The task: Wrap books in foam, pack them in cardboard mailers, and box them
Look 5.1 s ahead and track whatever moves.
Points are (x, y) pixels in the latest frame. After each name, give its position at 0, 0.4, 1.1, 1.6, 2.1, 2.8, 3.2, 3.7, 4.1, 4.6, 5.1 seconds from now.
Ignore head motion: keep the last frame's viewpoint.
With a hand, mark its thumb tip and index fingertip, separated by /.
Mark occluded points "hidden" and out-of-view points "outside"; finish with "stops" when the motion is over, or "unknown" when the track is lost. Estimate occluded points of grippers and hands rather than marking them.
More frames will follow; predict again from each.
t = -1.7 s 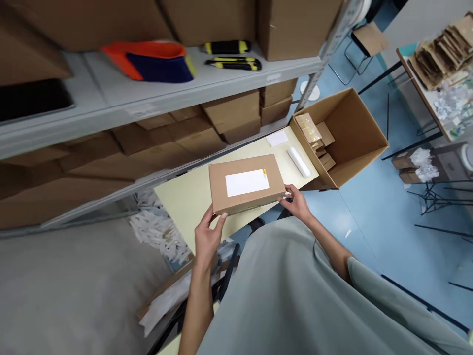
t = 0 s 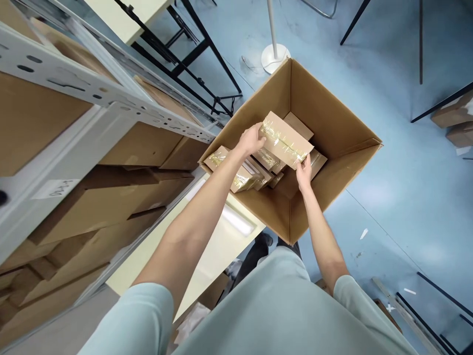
taped cardboard mailer with white label: (285, 140) (285, 134) (276, 140) (276, 140) (276, 140) hidden hidden hidden hidden hidden hidden
left hand: (264, 141)/(264, 125) (270, 134)/(271, 124) (274, 174)/(278, 165) (260, 224)/(265, 207) outside outside outside outside outside outside outside
right hand: (294, 156)/(306, 148) (288, 149)/(301, 142) (282, 155)/(285, 151) (269, 212)/(271, 200) outside outside outside outside unknown

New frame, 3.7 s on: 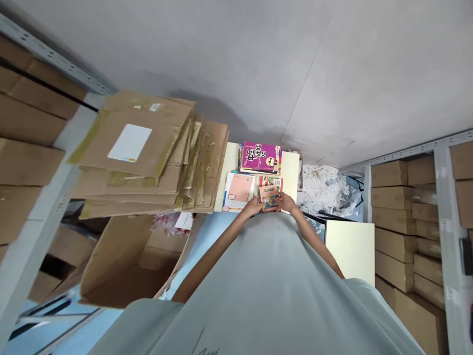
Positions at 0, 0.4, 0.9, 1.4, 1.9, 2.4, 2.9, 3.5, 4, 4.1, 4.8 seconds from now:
small pink picture book: (269, 197) (269, 198) (272, 198) (310, 224) (351, 276) (376, 302) (391, 296) (397, 306) (389, 308) (392, 309) (411, 319)
left hand: (266, 203)/(264, 200) (264, 207)/(265, 205) (266, 203)/(265, 200) (303, 228)/(303, 223) (350, 278)/(343, 267) (382, 303)/(372, 289) (397, 300)/(385, 286) (401, 302)/(389, 290) (398, 318)/(383, 302) (400, 319)/(388, 305) (420, 319)/(403, 303)

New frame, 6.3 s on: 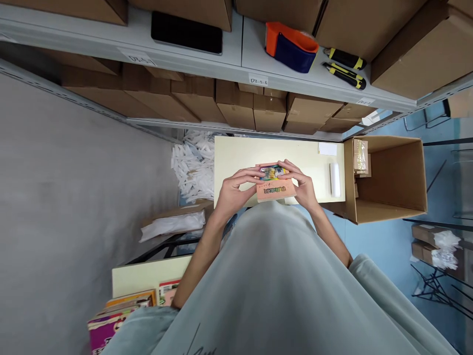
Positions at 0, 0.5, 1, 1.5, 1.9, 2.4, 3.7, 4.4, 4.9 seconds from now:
small pink picture book: (274, 181) (271, 179) (269, 178) (255, 181) (233, 163) (227, 151) stops
white foam roll: (335, 179) (335, 179) (335, 179) (335, 179) (335, 179) (335, 179) (335, 179) (323, 171) (332, 173)
translucent white foam sheet: hidden hidden hidden hidden hidden hidden (297, 175) (278, 175) (272, 178)
left hand: (263, 184)/(262, 185) (258, 176)/(257, 173) (260, 176)/(256, 180) (251, 181)/(250, 181) (218, 175)/(210, 168) (217, 164)/(218, 158) (281, 187)/(283, 185) (235, 182)/(235, 183) (265, 182)/(260, 174)
right hand: (279, 180)/(276, 179) (287, 177)/(280, 170) (281, 173)/(285, 186) (258, 181)/(253, 178) (236, 167)/(241, 170) (229, 157)/(230, 156) (303, 182)/(302, 180) (315, 181)/(317, 176) (321, 182)/(324, 179)

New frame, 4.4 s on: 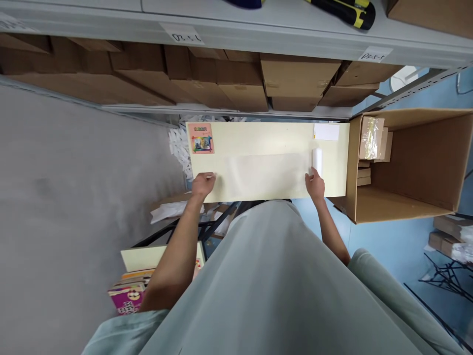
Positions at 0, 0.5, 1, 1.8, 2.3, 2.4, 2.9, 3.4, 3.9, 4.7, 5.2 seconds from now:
small pink picture book: (201, 138) (201, 138) (201, 138) (200, 139) (200, 136) (203, 136) (235, 180) (236, 180) (234, 181) (253, 185) (256, 181)
white foam roll: (317, 164) (329, 166) (337, 170) stops
translucent white foam sheet: (248, 176) (244, 178) (226, 179) (219, 181) (219, 181) (219, 181) (219, 181) (217, 181) (211, 181) (246, 188) (256, 183)
left hand: (214, 176)/(214, 177) (247, 176)/(243, 166) (246, 185)/(244, 169) (195, 153)/(195, 150) (196, 146)/(193, 144) (199, 151)/(196, 148) (227, 189)/(231, 189) (224, 183)/(224, 182) (228, 185)/(227, 187) (256, 177)/(262, 179) (262, 171)/(267, 165)
right hand: (307, 175)/(311, 168) (314, 177)/(320, 171) (289, 175)/(296, 170) (209, 160)/(206, 154) (206, 150)/(210, 144) (208, 147)/(218, 140) (244, 186)/(245, 184) (246, 186)/(247, 183) (223, 198)/(230, 188) (258, 192)/(261, 186) (267, 188)/(266, 191)

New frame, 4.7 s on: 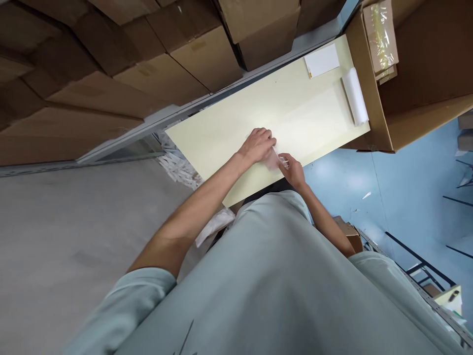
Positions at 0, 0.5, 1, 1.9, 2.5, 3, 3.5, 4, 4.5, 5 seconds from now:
translucent white foam sheet: (269, 156) (274, 150) (278, 146) (279, 134) (279, 134) (272, 138) (271, 146) (271, 150) stops
black and yellow utility knife: hidden hidden hidden outside (294, 104) (282, 133) (277, 132) (277, 133) (282, 142) (291, 158)
left hand: (269, 148)/(275, 149) (270, 142)/(272, 133) (274, 137)/(270, 132) outside (274, 143)/(274, 139) (277, 146)/(276, 138) stops
right hand: (278, 163)/(277, 156) (284, 157)/(284, 161) (286, 160)/(287, 164) outside (294, 110)/(291, 98) (283, 140)/(281, 129) (278, 138)/(275, 127) (280, 141)/(277, 131) (285, 150)/(282, 140) (297, 166)/(292, 156)

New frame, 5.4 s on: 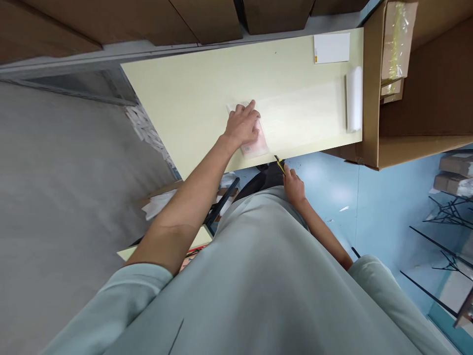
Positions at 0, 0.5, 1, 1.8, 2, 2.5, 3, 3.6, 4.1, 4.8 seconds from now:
small pink picture book: (253, 138) (253, 138) (253, 138) (251, 130) (250, 129) (223, 139) (133, 138) outside (68, 95) hidden
translucent white foam sheet: (251, 133) (250, 123) (250, 123) (249, 125) (249, 125) (218, 134) (90, 129) hidden hidden hidden
black and yellow utility knife: (282, 167) (310, 139) hidden hidden hidden hidden hidden hidden hidden hidden
left hand: (255, 130)/(260, 119) (269, 119)/(275, 101) unknown
right hand: (286, 176)/(284, 165) (308, 148)/(310, 136) unknown

